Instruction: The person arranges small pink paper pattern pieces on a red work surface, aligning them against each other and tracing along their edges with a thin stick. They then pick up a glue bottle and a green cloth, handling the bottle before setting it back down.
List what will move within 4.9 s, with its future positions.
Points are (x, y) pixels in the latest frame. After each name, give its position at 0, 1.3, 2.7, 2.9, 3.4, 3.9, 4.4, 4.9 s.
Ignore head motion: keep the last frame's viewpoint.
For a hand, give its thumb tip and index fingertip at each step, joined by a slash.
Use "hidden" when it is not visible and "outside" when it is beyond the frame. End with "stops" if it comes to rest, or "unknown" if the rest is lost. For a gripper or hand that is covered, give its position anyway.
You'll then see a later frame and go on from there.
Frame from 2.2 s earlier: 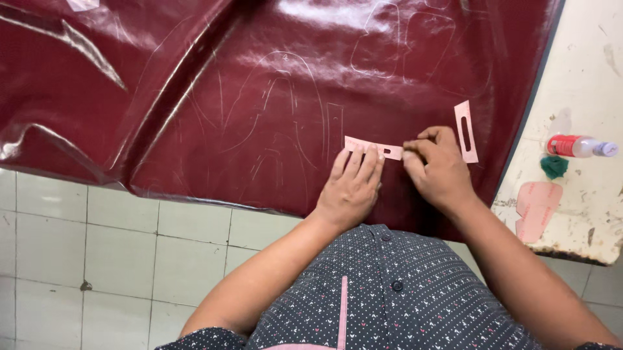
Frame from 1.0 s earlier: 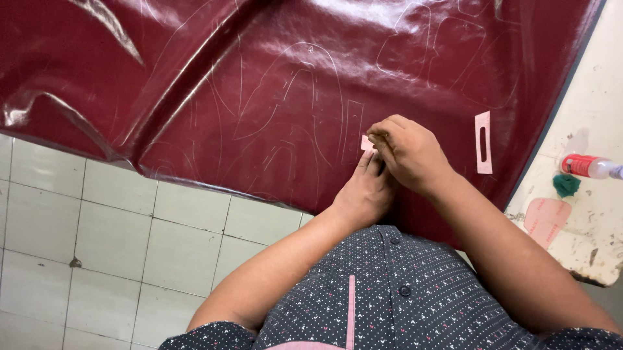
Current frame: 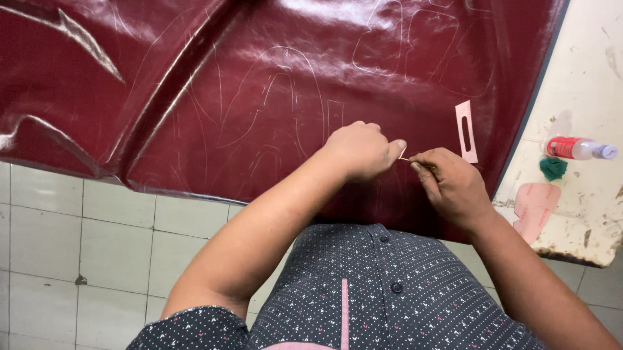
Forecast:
thin tracing stick: (414, 161) (411, 154) (399, 157) (399, 157) (384, 153) (380, 151) (411, 143) (439, 156)
left hand: (402, 145)/(382, 155) (368, 190)/(376, 153) (371, 189)/(375, 152) (371, 191)/(375, 153) (371, 190)/(373, 158) (371, 191)/(372, 166) (368, 191)/(373, 156) (373, 187)/(376, 152)
right hand: (414, 166)/(415, 160) (413, 157)/(410, 152) (392, 159)/(392, 153) (391, 160)/(391, 154) (379, 155)/(378, 148) (374, 153)/(375, 146) (403, 140)/(399, 138) (472, 156)/(481, 140)

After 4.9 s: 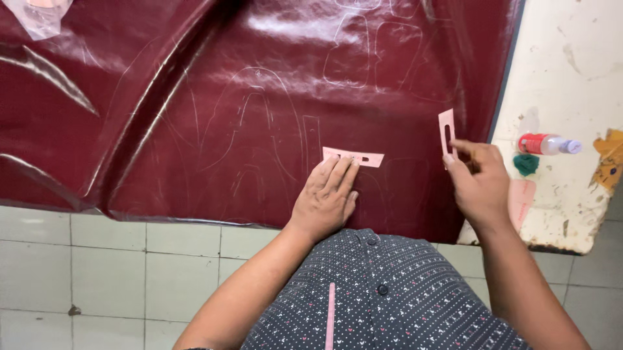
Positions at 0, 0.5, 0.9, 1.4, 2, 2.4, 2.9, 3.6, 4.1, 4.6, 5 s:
pink pattern strip with long slot: (448, 138) (448, 138) (448, 138) (387, 193) stops
thin tracing stick: (416, 160) (443, 169) (465, 177) (410, 221) (425, 167) (427, 172) (429, 170) hidden hidden hidden hidden
left hand: (356, 194)/(355, 160) (354, 194)/(353, 161) (354, 194)/(353, 161) (351, 192)/(350, 159) (348, 189)/(347, 157) (348, 190)/(348, 159) (348, 190)/(347, 158) (345, 191)/(345, 159) (343, 191)/(344, 159) (367, 226)/(362, 212) outside
right hand: (447, 158)/(454, 141) (425, 270)/(410, 238) (442, 180)/(464, 148) (399, 220)/(398, 201) (421, 171)/(426, 166) (421, 171)/(429, 167) (423, 170)/(431, 166) (437, 208)/(446, 197) (436, 207)/(445, 197) (438, 206)/(446, 196) (439, 203)/(447, 192)

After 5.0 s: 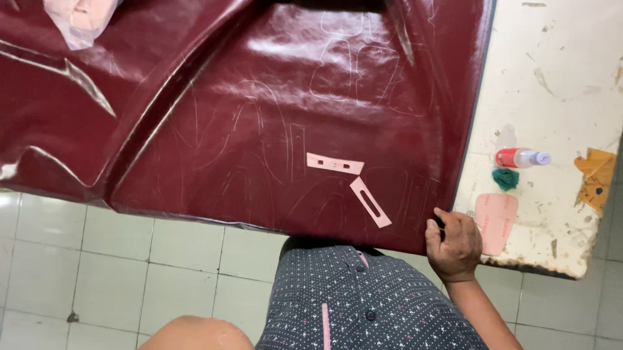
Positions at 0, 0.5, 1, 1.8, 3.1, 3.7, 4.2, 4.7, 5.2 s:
wide notched pink pattern piece: (496, 222) (495, 219) (374, 150) (325, 129) (520, 208) (526, 207) stops
thin tracing stick: hidden hidden hidden (358, 131) hidden hidden (437, 132) (472, 192) (472, 200)
small green cloth: (505, 178) (505, 178) (505, 178) (505, 178) (505, 178) (505, 178) (505, 178) (505, 178) (530, 173)
left hand: (295, 346)/(273, 341) (254, 131)/(236, 110) (228, 137)/(192, 121) (229, 139)/(192, 122) (226, 139)/(196, 118) (267, 104)/(250, 72) (346, 148)/(351, 116) (347, 178)/(347, 140) (338, 185)/(331, 150)
right hand: (429, 222)/(437, 211) (479, 233)/(521, 233) (394, 163)/(396, 159) (345, 132)/(348, 129) (512, 208)/(523, 200) (450, 37)/(479, 15) (432, 143)/(437, 131) (456, 193)/(478, 179) (521, 169)/(532, 167)

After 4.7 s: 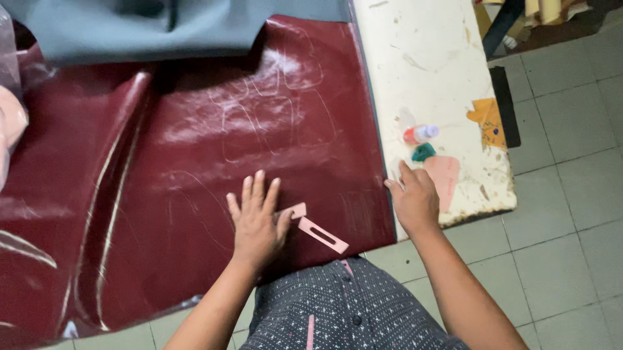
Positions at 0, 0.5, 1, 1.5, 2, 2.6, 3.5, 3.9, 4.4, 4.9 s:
small bottle with red label: (420, 134) (420, 134) (420, 134) (390, 170) (344, 173) (322, 176) (213, 170) stops
small green cloth: (422, 153) (436, 146) (431, 199) (421, 181) (364, 186) (335, 183) (331, 145) (330, 144) (331, 133) (334, 125)
left hand: (291, 212)/(275, 180) (286, 221)/(266, 194) (413, 153)/(409, 106) (386, 183)/(392, 155) (336, 178)/(351, 161) (310, 181)/(327, 160) (230, 171)/(203, 159) stops
right hand: (390, 182)/(402, 163) (429, 144)/(435, 139) (424, 198)/(424, 190) (420, 186)/(423, 178) (370, 178)/(366, 168) (346, 178)/(338, 166) (335, 148)/(337, 148) (339, 143)/(342, 147) (335, 137)/(337, 140) (340, 126)/(342, 130)

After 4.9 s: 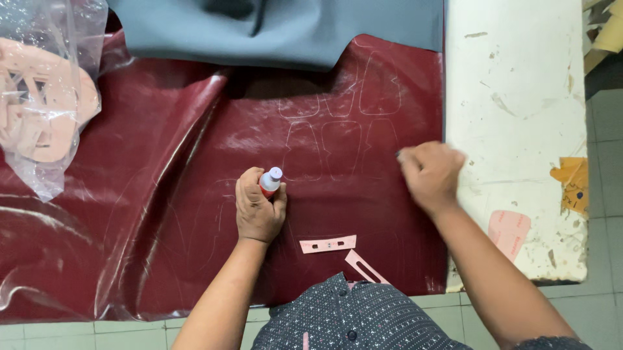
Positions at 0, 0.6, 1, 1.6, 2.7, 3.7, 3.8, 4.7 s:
small green cloth: (399, 155) (391, 143) (383, 136) (373, 125) (357, 163) (356, 172) (368, 154) (389, 168)
right hand: (403, 155)/(403, 159) (400, 142)/(398, 146) (395, 130)/(395, 133) (385, 122)/(386, 122) (371, 148)/(369, 148) (369, 162)/(366, 157) (371, 160)/(369, 156) (380, 177)/(379, 175)

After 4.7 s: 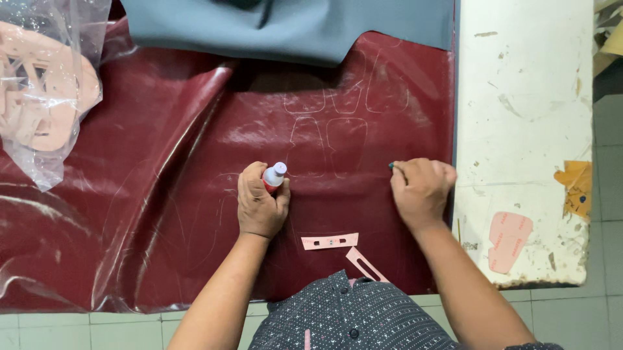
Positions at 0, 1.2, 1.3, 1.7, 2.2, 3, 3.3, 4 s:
small bottle with red label: (274, 177) (269, 178) (268, 174) (303, 186) (341, 196) (275, 161) (243, 156) (246, 155)
small green cloth: (392, 166) (375, 181) (374, 183) (405, 170) (366, 196) (364, 153) (372, 145) (357, 141)
left hand: (287, 181)/(263, 166) (284, 181)/(263, 165) (281, 182)/(263, 165) (309, 198)/(299, 171) (333, 209)/(339, 182) (282, 173)/(270, 152) (259, 162)/(235, 148) (262, 161)/(237, 148)
right hand: (383, 175)/(382, 173) (390, 180)/(388, 182) (390, 175)/(389, 178) (410, 167)/(409, 170) (372, 191)/(365, 186) (366, 163)/(367, 161) (368, 156)/(369, 157) (366, 140)/(368, 143)

